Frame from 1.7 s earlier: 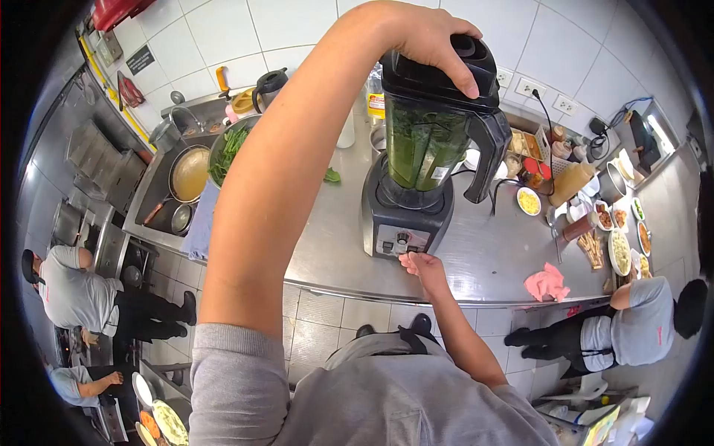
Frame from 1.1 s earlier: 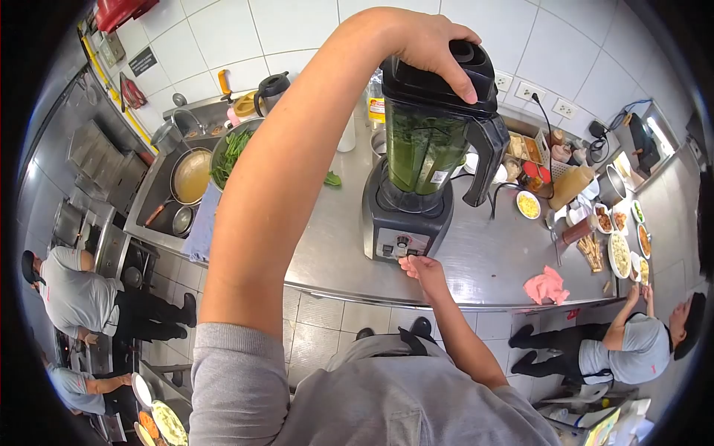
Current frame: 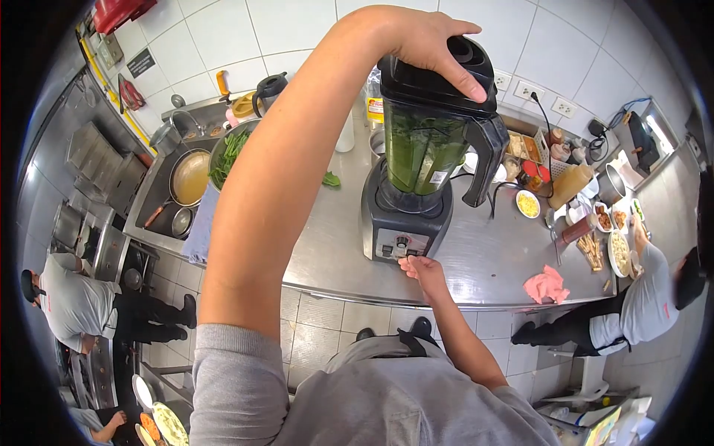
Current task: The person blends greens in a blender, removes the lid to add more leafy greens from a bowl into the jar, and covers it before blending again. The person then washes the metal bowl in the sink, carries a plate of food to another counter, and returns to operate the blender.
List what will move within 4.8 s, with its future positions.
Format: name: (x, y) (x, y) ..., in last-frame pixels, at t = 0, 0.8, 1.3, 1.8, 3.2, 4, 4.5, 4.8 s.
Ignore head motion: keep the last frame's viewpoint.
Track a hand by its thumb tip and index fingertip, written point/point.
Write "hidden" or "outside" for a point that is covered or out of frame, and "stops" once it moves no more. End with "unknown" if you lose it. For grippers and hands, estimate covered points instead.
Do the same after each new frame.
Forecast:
left hand: (488, 105)/(469, 28) (320, 95)/(327, 95) (332, 197)/(336, 191) (259, 153)/(258, 146) (470, 104)/(468, 38) stops

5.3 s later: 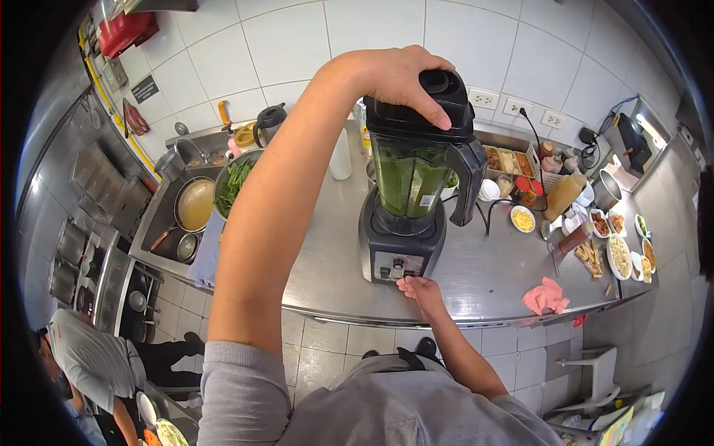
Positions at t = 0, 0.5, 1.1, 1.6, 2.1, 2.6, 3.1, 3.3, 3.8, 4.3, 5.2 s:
round black lid cap: (438, 83) (438, 83) (438, 83) (438, 83) (438, 83) (438, 83) (438, 83) (438, 83) (421, 77) (424, 75) (424, 71)
left hand: (445, 130)/(445, 72) (444, 131)/(445, 71) (445, 132)/(446, 72) (445, 132)/(446, 73) (447, 133)/(447, 72) (446, 132)/(446, 71) (436, 126)/(437, 59) (412, 137)/(406, 52) (414, 144)/(385, 53) (421, 142)/(382, 62) (423, 141)/(377, 64)
right hand: (409, 277)/(400, 282) (409, 277)/(401, 282) (409, 276)/(401, 281) (409, 278)/(400, 282) (409, 278)/(401, 282) (409, 277)/(401, 282) (449, 274)/(442, 272) (496, 180)/(509, 123) (459, 145)/(449, 68) (478, 147)/(449, 70) (474, 139)/(455, 67)

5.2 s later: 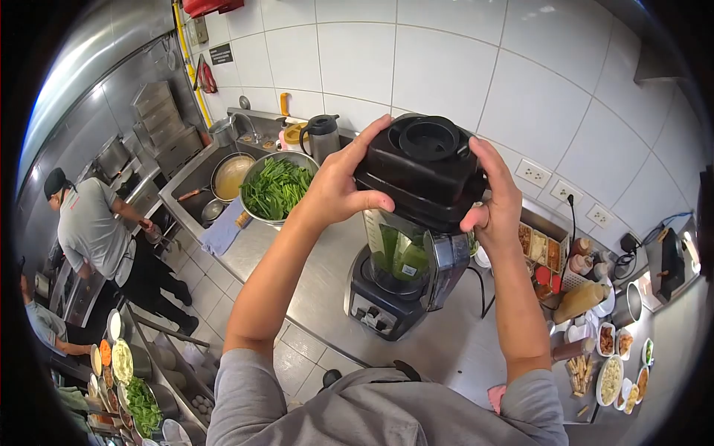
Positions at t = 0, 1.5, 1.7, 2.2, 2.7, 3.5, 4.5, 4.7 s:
black blender lid: (422, 165) (266, 198) (287, 246) (314, 248) (329, 238) stops
round black lid cap: (428, 139) hidden hidden (312, 247) (327, 237) hidden (338, 237) (338, 237)
handful of leafy greens: (283, 185) (283, 185) (283, 185) (283, 185) (283, 185) (283, 185) (285, 174) (283, 152)
left hand: (397, 219)/(384, 118) (244, 238)/(271, 201) (263, 271)/(290, 250) (287, 248)/(315, 257) (306, 232)/(329, 253) (268, 271)/(276, 273) (235, 217)/(238, 211) (234, 215)/(238, 208)
right hand: (457, 234)/(474, 141) (419, 164)/(386, 159) (410, 175)/(378, 174) (404, 138)/(408, 129) (404, 142)/(407, 133) (268, 198)/(286, 160) (284, 177)/(286, 154) (279, 158)/(280, 137)

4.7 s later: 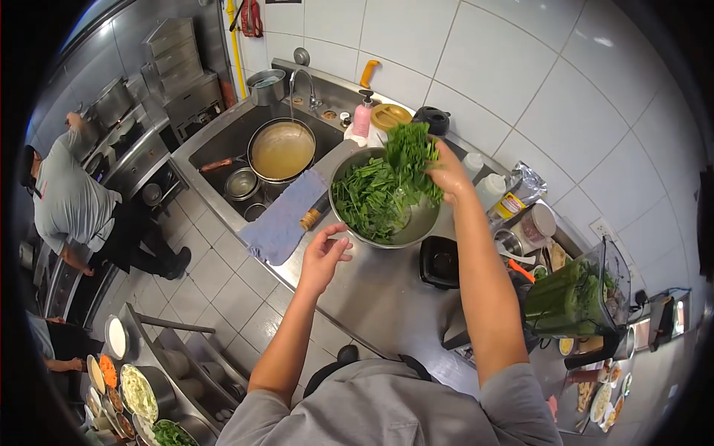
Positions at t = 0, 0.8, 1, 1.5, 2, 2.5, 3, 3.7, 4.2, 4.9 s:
handful of leafy greens: (412, 156) (624, 143) (642, 202) (605, 278) (621, 295) (621, 304) (611, 296) (613, 302) (609, 306) (605, 290)
left hand: (345, 241)/(345, 226) (488, 243)/(485, 219) (532, 260)/(534, 223) (593, 316)/(619, 283) (611, 317)/(635, 294) (622, 319)/(635, 309) (610, 315)/(611, 310) (617, 328)/(634, 303) (615, 314)/(618, 304) (637, 292)/(637, 285)
right hand: (420, 169)/(420, 138) (641, 132)/(632, 112) (662, 223)/(666, 184) (622, 308)/(631, 275) (637, 322)/(646, 277) (634, 337)/(640, 314) (644, 317)/(646, 299) (631, 361)/(650, 313) (631, 334)/(643, 305) (641, 298)/(644, 284)

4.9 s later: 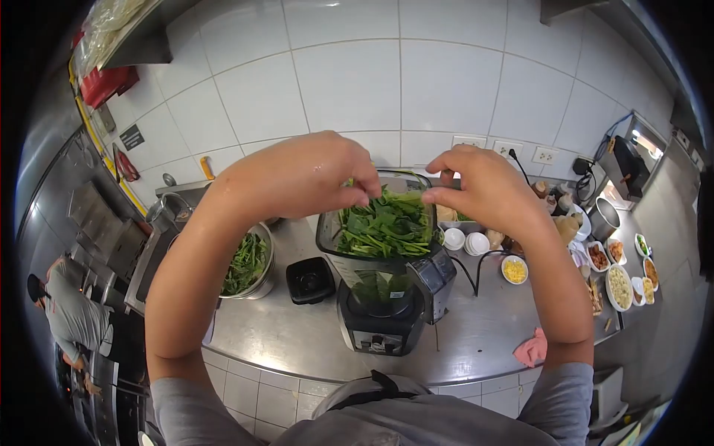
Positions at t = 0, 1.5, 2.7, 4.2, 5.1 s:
black blender lid: (310, 280) (307, 278) (257, 331) (374, 204) (375, 197)
round black lid cap: (310, 280) (310, 280) (299, 309) (384, 175) (378, 169)
left hand: (362, 204)/(370, 194) (310, 308)/(306, 287) (239, 335)/(253, 329) (271, 184)/(314, 162) (335, 221)/(332, 163)
right hand: (434, 193)/(438, 172) (302, 365)/(295, 358) (302, 310)/(304, 301) (386, 274)/(438, 132) (380, 236)/(411, 157)

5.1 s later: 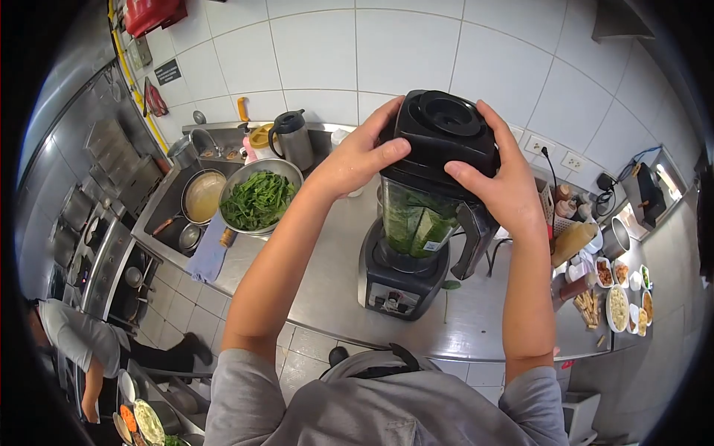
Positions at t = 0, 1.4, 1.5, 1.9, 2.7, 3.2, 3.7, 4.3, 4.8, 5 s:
round black lid cap: (448, 114) (462, 124) stops
left hand: (412, 143)/(405, 101) (459, 187)/(476, 109) (457, 188)/(473, 111) (450, 184)/(473, 112) (448, 185)/(478, 113) (450, 187)/(479, 113) (449, 184)/(478, 110) (460, 189)/(487, 120) (472, 218)/(504, 143) (472, 218)/(499, 139)
right hand: (447, 167)/(480, 110) (401, 309)/(393, 314) (400, 309)/(393, 314) (400, 311)/(392, 314) (399, 310)/(392, 314) (400, 311)/(392, 315) (399, 310)/(392, 314) (403, 308)/(392, 319) (402, 316)/(403, 305) (404, 318)/(402, 308)

